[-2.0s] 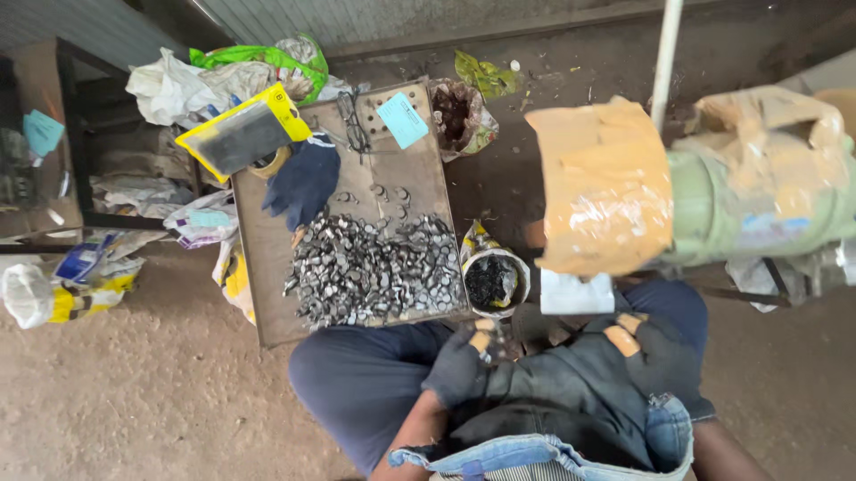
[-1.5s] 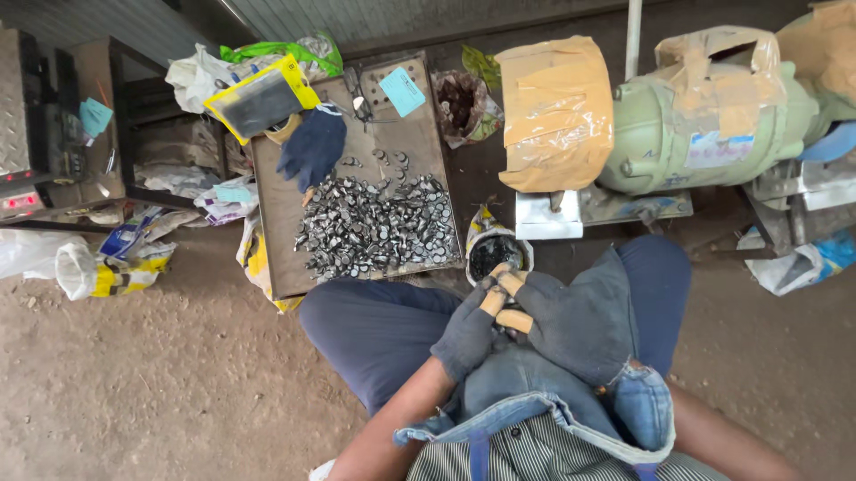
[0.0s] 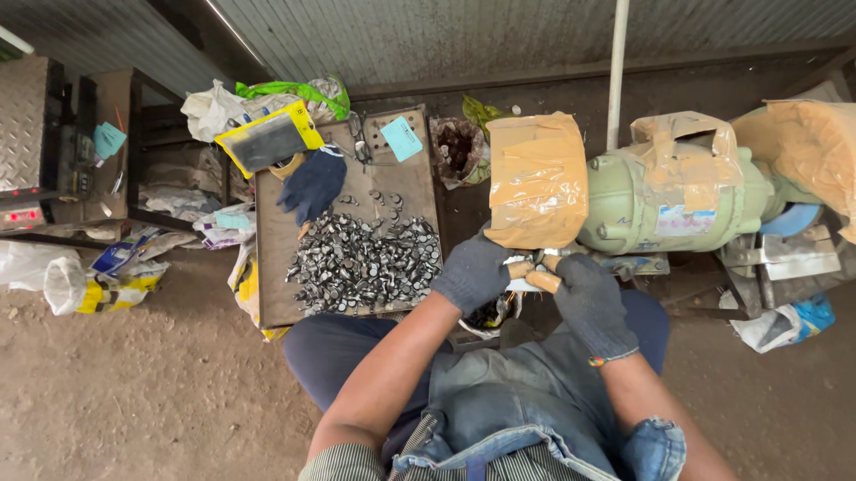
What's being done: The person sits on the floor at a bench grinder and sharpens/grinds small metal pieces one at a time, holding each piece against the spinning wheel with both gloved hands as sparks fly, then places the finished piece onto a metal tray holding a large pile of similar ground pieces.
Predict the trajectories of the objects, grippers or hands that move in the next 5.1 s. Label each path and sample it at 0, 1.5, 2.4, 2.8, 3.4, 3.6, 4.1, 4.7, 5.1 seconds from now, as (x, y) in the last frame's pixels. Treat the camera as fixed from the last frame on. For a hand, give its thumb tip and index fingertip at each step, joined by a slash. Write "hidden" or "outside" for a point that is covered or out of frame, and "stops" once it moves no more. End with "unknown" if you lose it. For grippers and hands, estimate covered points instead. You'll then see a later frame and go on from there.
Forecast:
small metal piece: hidden (517, 318) (534, 261) hidden hidden hidden hidden hidden hidden
small metal piece: hidden hidden hidden (475, 341) (516, 317) (527, 323) (534, 274) (537, 265) (528, 322)
left hand: (528, 270)/(524, 246) (504, 313)/(502, 287) (519, 272)/(514, 259) (488, 327)/(494, 320) (497, 314)/(509, 294) (515, 323)/(529, 304) (525, 287)/(515, 259) (520, 274)/(517, 262) (501, 326)/(507, 308)
right hand: (534, 283)/(545, 267) (515, 331)/(519, 307) (532, 279)/(543, 261) (511, 337)/(518, 316) (511, 343)/(516, 313) (518, 343)/(526, 307) (539, 305)/(546, 287) (538, 279)/(545, 260) (530, 330)/(536, 307)

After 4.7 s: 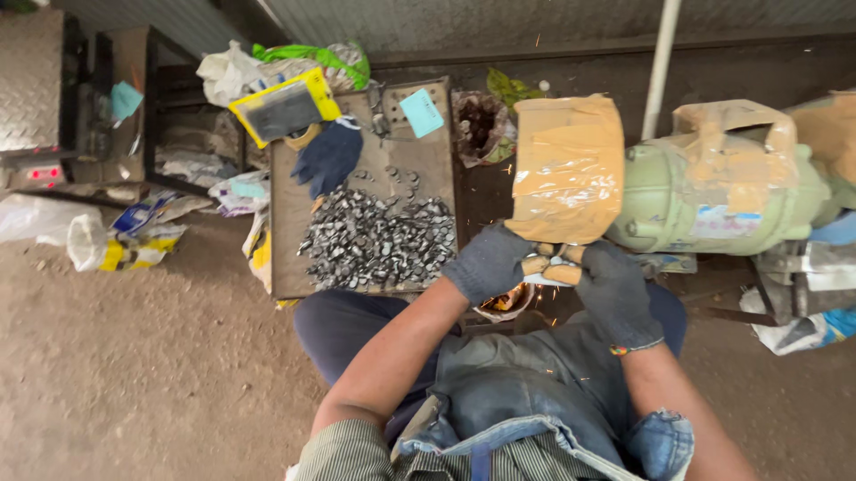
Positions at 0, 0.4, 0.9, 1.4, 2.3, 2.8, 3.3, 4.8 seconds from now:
small metal piece: (556, 255) (543, 314) hidden hidden hidden hidden hidden hidden
left hand: (538, 263)/(536, 250) (513, 316)/(522, 298) (428, 245)/(432, 224) (535, 288)/(525, 260) (539, 287)/(541, 266) (404, 246)/(396, 226) (527, 313)/(545, 304) (424, 273)/(428, 259)
right hand: (556, 271)/(565, 251) (544, 323)/(551, 299) (529, 326)/(539, 300) (562, 293)/(564, 274) (552, 288)/(569, 268) (522, 321)/(534, 304) (549, 302)/(546, 283) (538, 319)/(547, 303)

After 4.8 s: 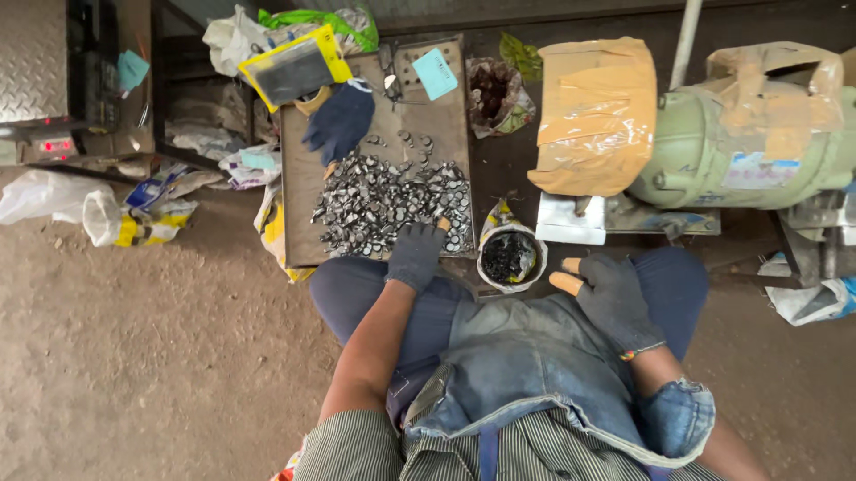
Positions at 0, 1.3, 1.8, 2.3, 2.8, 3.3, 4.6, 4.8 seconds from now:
small metal piece: hidden hidden hidden (540, 268) (579, 215) (577, 236) hidden hidden
left hand: (438, 240)/(442, 226) (557, 230)/(555, 217) (427, 235)/(418, 211) (521, 256)/(514, 231) (559, 219)/(563, 205) (553, 256)/(556, 237) (566, 224)/(565, 208) (562, 228)/(559, 213)
right hand: (556, 283)/(566, 267) (569, 235)/(588, 215) (545, 288)/(554, 272) (542, 287)/(552, 260) (571, 234)/(583, 213) (568, 261)/(588, 238) (578, 235)/(589, 217) (577, 234)/(586, 212)

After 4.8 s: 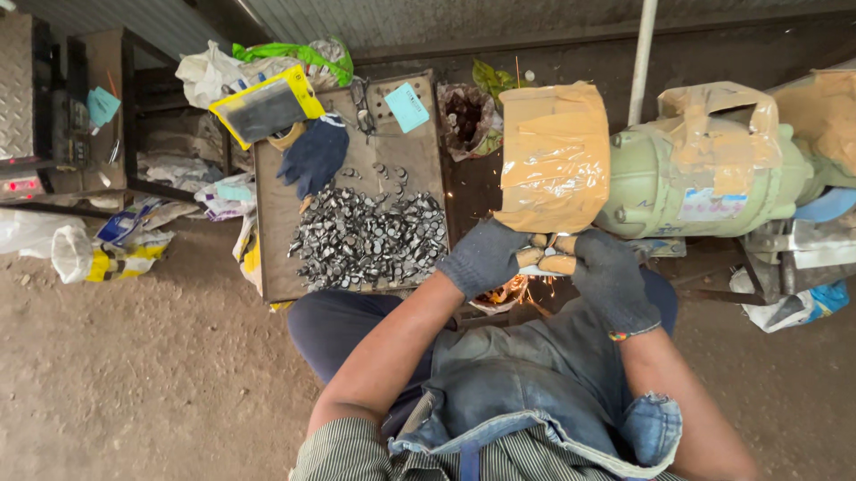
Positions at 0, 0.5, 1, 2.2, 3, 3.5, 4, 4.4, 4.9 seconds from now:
small metal piece: (550, 247) (525, 306) hidden hidden hidden hidden hidden hidden hidden
small metal piece: hidden hidden hidden hidden hidden hidden (552, 264) (548, 246) (546, 262)
left hand: (536, 256)/(532, 241) (503, 309)/(510, 289) (454, 275)/(452, 264) (533, 253)/(531, 240) (445, 279)/(447, 261) (439, 268)/(435, 243) (521, 270)/(511, 244) (534, 253)/(532, 237) (525, 284)/(525, 269)
right hand: (549, 263)/(557, 240) (533, 319)/(541, 297) (518, 320)/(524, 297) (540, 262)/(551, 241) (526, 314)/(535, 299) (514, 319)/(524, 300) (544, 282)/(559, 259) (540, 263)/(551, 241) (540, 290)/(552, 266)

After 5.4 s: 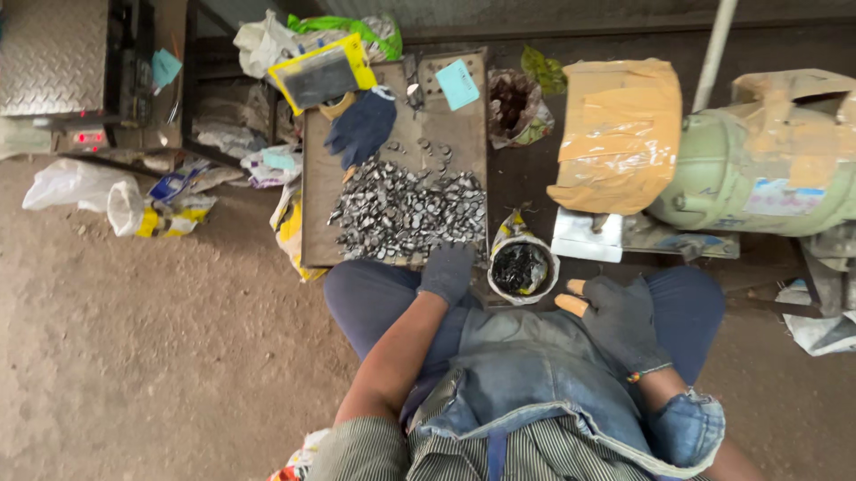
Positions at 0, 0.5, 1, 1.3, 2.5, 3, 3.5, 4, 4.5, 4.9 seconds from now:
small metal piece: hidden (556, 274) (596, 235) (593, 237) hidden hidden hidden hidden hidden hidden
small metal piece: hidden hidden hidden hidden (584, 287) (593, 235) (592, 255) hidden hidden hidden
left hand: (473, 260)/(476, 241) (561, 292)/(557, 244) (577, 239)/(570, 221) (574, 241)/(572, 228) (557, 300)/(576, 285) (580, 239)/(578, 222) (568, 268)/(574, 256) (474, 238)/(484, 224) (475, 252)/(483, 229) (509, 251)/(512, 240)
right hand: (561, 304)/(570, 288) (554, 308)/(565, 270) (588, 253)/(604, 236) (587, 253)/(593, 228) (570, 292)/(571, 270) (586, 252)/(600, 235) (583, 278)/(601, 260) (565, 301)/(575, 287) (555, 303)/(565, 288) (562, 303)/(567, 285)

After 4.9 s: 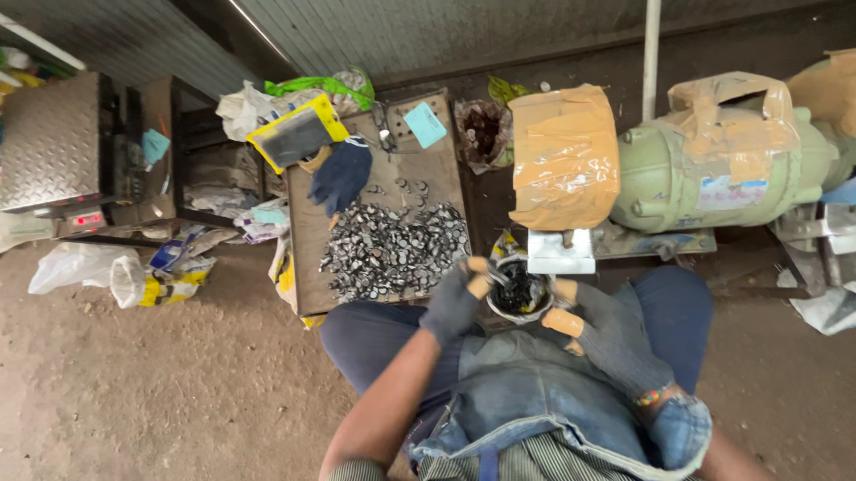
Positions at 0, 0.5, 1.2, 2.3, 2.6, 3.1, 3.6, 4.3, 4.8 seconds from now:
small metal piece: (499, 277) (568, 248) (572, 265) hidden hidden hidden hidden hidden hidden
small metal piece: hidden hidden hidden (547, 286) (569, 258) (568, 249) (555, 305) hidden hidden
small metal piece: hidden hidden hidden hidden hidden hidden hidden (576, 289) (568, 245)
left hand: (493, 275)/(495, 263) (548, 255)/(542, 240) (550, 289)/(551, 275) (539, 304)/(539, 290) (552, 266)/(535, 247) (552, 259)/(553, 243) (531, 314)/(543, 291) (557, 314)/(572, 292) (555, 253)/(552, 239)
right hand: (549, 319)/(553, 300) (567, 265)/(583, 249) (565, 292)/(579, 269) (545, 306)/(550, 263) (570, 276)/(588, 260) (564, 268)/(569, 241) (559, 315)/(570, 295) (565, 288)/(555, 269) (565, 264)/(579, 248)

